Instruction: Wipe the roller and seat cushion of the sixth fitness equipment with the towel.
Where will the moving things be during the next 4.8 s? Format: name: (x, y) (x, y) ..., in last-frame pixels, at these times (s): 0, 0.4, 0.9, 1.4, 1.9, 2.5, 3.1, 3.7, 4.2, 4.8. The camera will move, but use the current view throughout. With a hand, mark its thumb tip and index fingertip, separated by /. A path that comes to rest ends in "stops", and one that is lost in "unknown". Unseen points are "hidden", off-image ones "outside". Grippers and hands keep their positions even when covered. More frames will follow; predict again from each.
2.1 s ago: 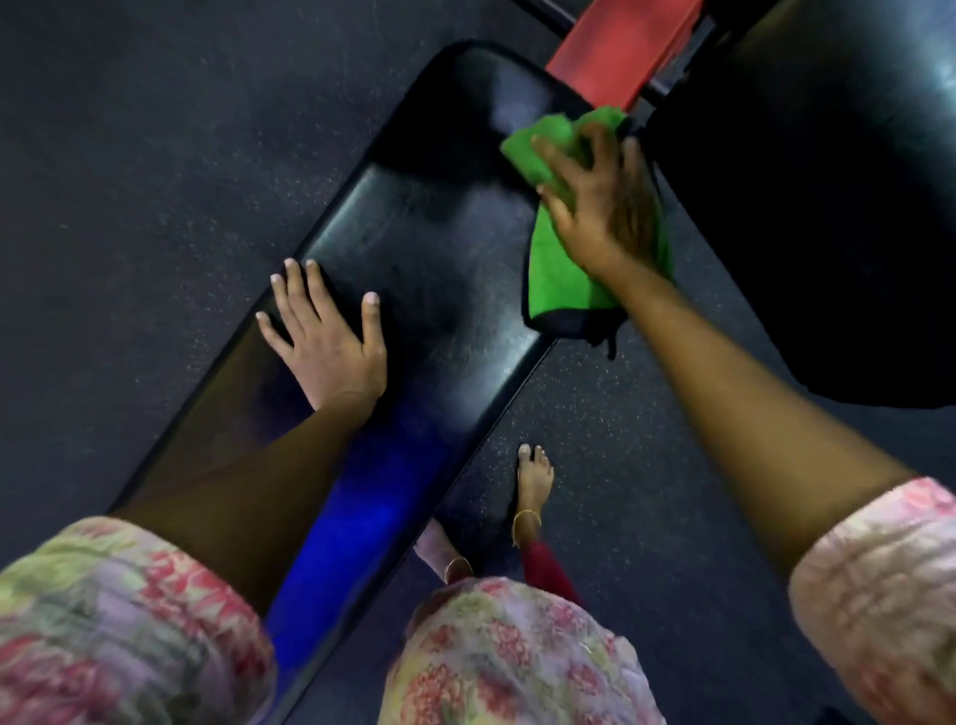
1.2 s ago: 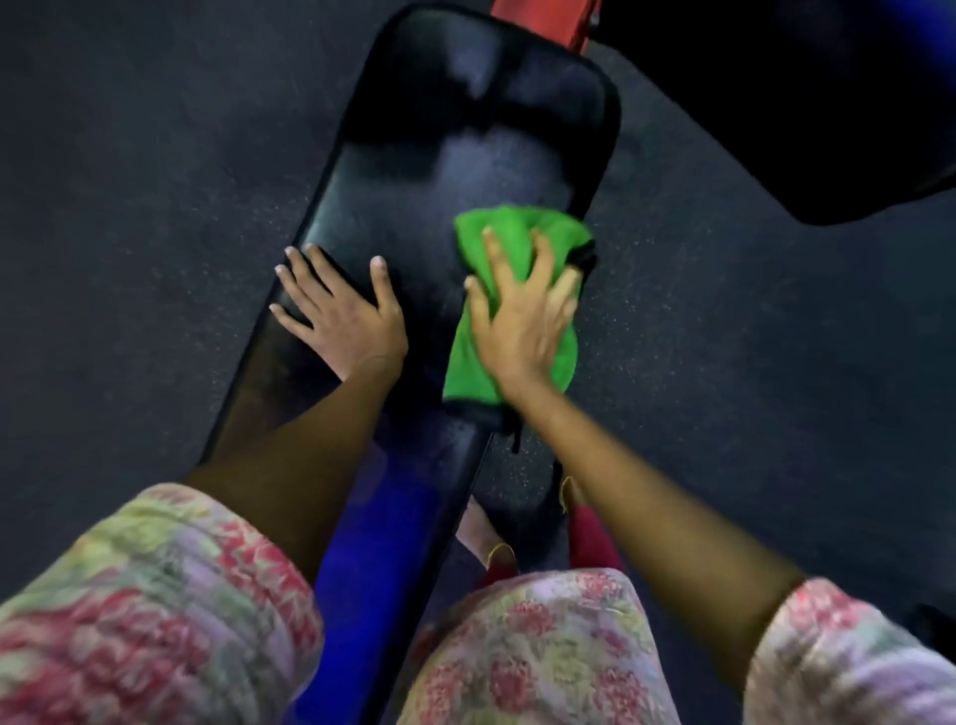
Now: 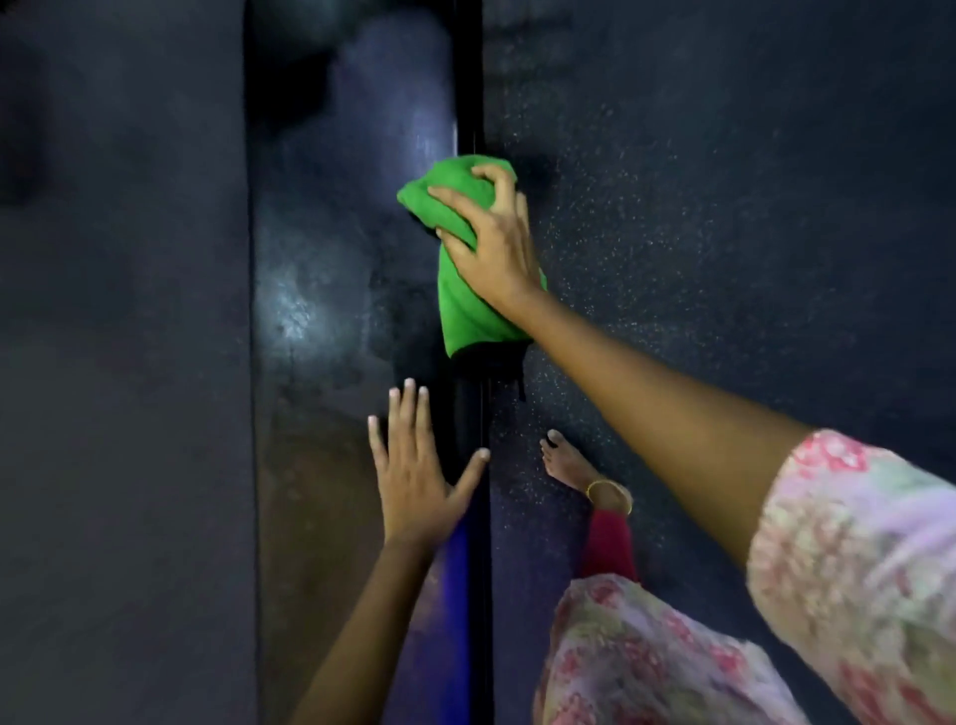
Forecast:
green towel with black trim: (475, 257) (480, 312) (478, 365) (479, 415) (480, 462) (488, 535) (485, 656) outside outside outside
left hand: (477, 432)/(419, 383) (490, 514)/(419, 460) (498, 533)/(423, 476) (494, 598)/(428, 536) (496, 598)/(427, 533) outside/(427, 683) outside/(425, 686) outside outside outside
right hand: (443, 232)/(433, 190) (437, 290)/(423, 246) (445, 351)/(429, 306) (447, 390)/(434, 346) (444, 450)/(428, 411) (446, 522)/(430, 485) (456, 641)/(441, 609) outside outside outside

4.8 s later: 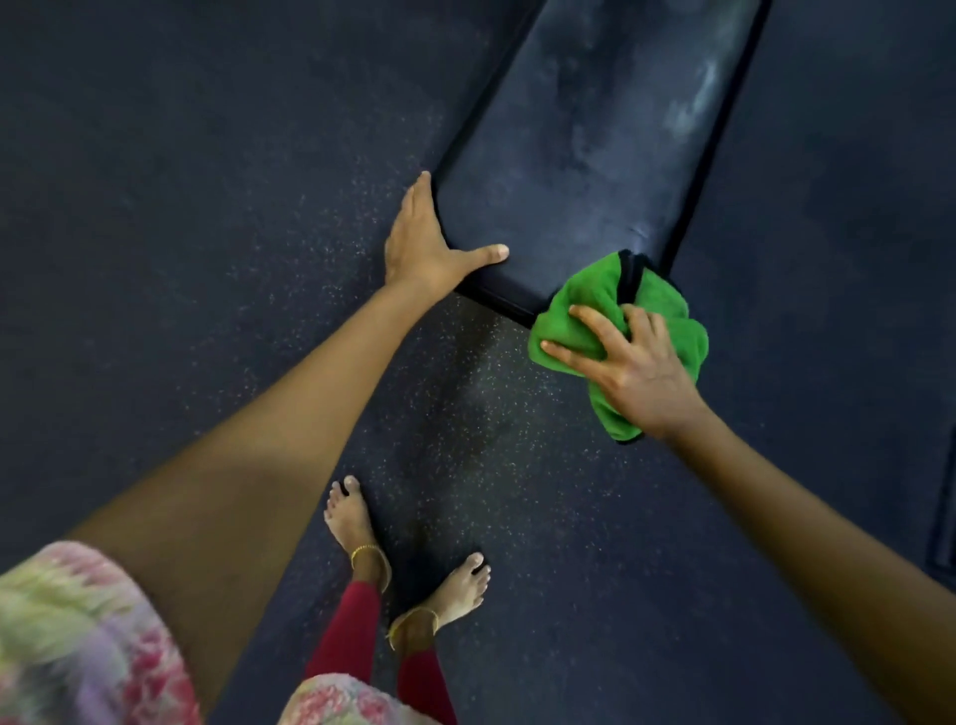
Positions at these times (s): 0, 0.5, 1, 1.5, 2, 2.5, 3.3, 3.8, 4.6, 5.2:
green towel with black trim: (620, 341) (564, 304) (485, 257) (511, 169) (537, 104) (550, 71) outside outside outside outside
left hand: (502, 246)/(420, 171) (445, 213)/(428, 178) (345, 125)/(404, 166) (376, 132)/(385, 155) (461, 130)/(433, 156) (465, 116)/(439, 156) (553, 20)/(508, 43) (549, 25)/(511, 81) outside outside
right hand: (606, 351)/(555, 334) (516, 318)/(476, 307) (416, 238)/(388, 213) (458, 142)/(442, 119) (471, 87)/(465, 85) (477, 75)/(457, 80) outside outside outside outside

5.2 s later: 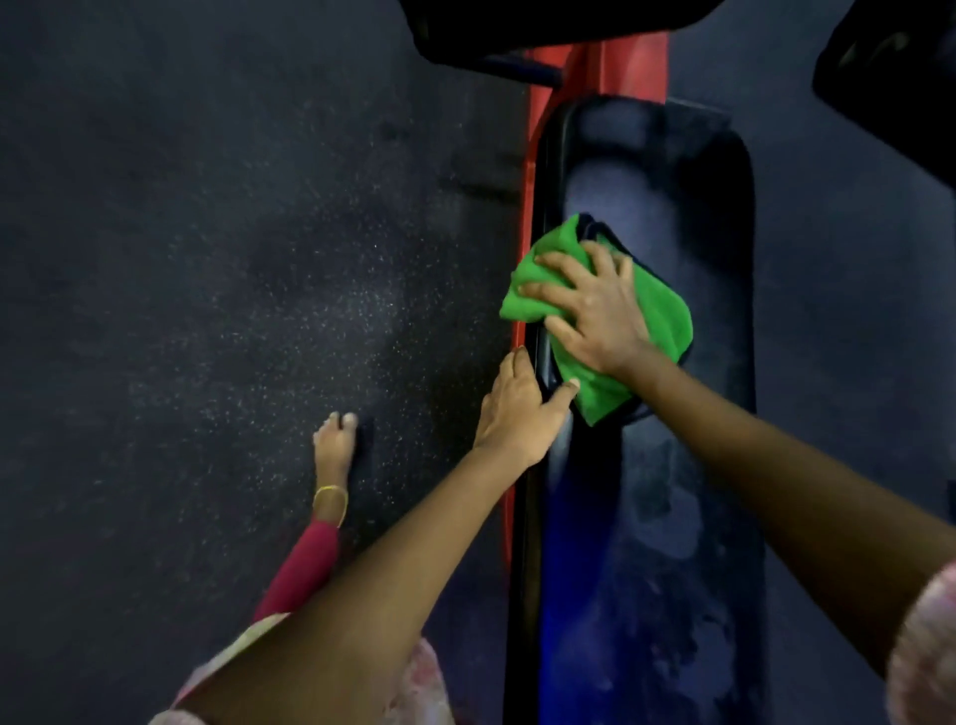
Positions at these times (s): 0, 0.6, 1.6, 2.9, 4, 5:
green towel with black trim: (596, 314) (619, 211) (669, 307) (624, 563) outside outside
left hand: (570, 375)/(517, 339) (586, 223)/(545, 179) (594, 187)/(578, 157) (661, 414)/(629, 332) (545, 564)/(529, 478) (551, 677)/(541, 575)
right hand: (543, 313)/(527, 288) (583, 175)/(576, 142) (641, 277)/(647, 236) (571, 505)/(619, 463) (604, 704)/(630, 641) outside

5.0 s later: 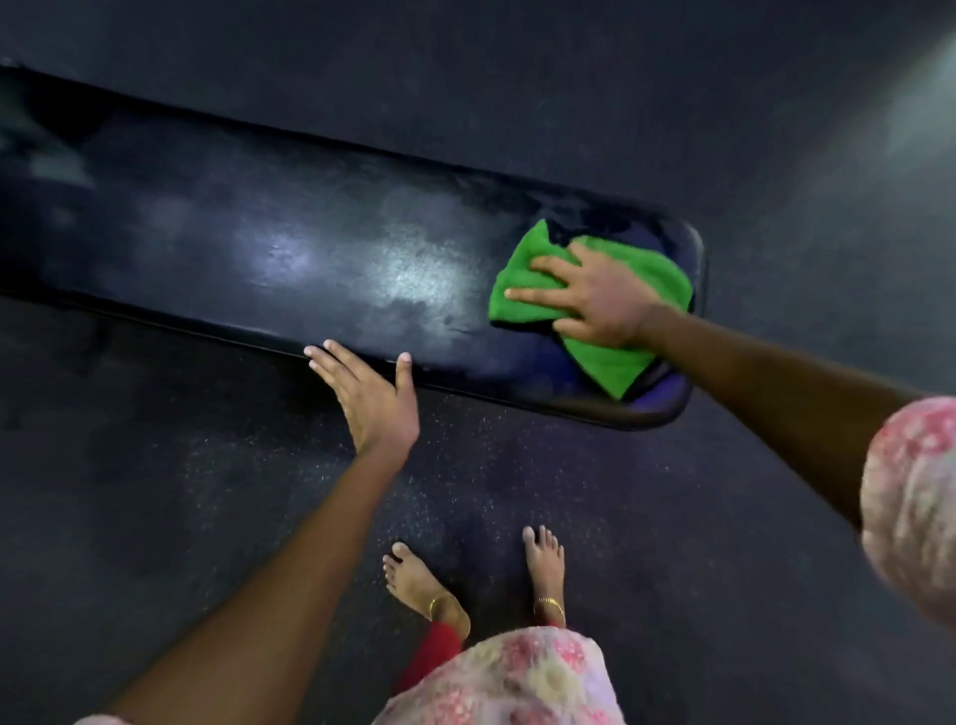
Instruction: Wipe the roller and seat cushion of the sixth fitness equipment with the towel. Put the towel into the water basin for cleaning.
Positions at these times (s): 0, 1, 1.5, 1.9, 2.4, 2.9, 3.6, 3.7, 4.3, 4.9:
green towel with black trim: (595, 303) (673, 299) (659, 366) (573, 424) hidden hidden hidden hidden hidden hidden
left hand: (404, 350)/(325, 345) (445, 361)/(380, 368) (458, 359)/(387, 370) (593, 325)/(594, 349) unknown
right hand: (552, 301)/(521, 268) (627, 307)/(588, 277) (627, 336)/(650, 286) (569, 399)/(566, 300) unknown

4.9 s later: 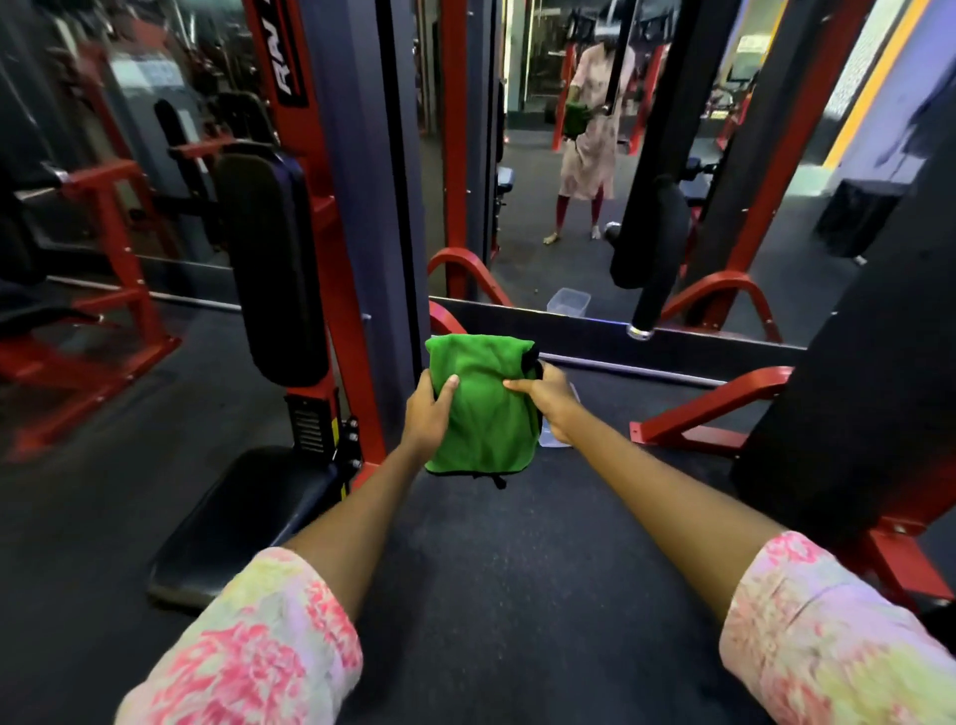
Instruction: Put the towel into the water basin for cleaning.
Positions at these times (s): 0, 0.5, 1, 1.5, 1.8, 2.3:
green towel with black trim: (484, 405) (463, 337) (485, 302) (518, 298) (539, 305) (554, 349)
left hand: (453, 376)/(449, 372) (440, 316)/(440, 314) (473, 285)/(471, 290) (514, 279)/(512, 284) (536, 289)/(534, 294) (551, 338)/(548, 343)
right hand: (503, 386)/(510, 366) (478, 319)/(486, 311) (499, 290)/(507, 289) (533, 292)/(542, 294) (553, 302)/(561, 307) (568, 349)/(576, 356)

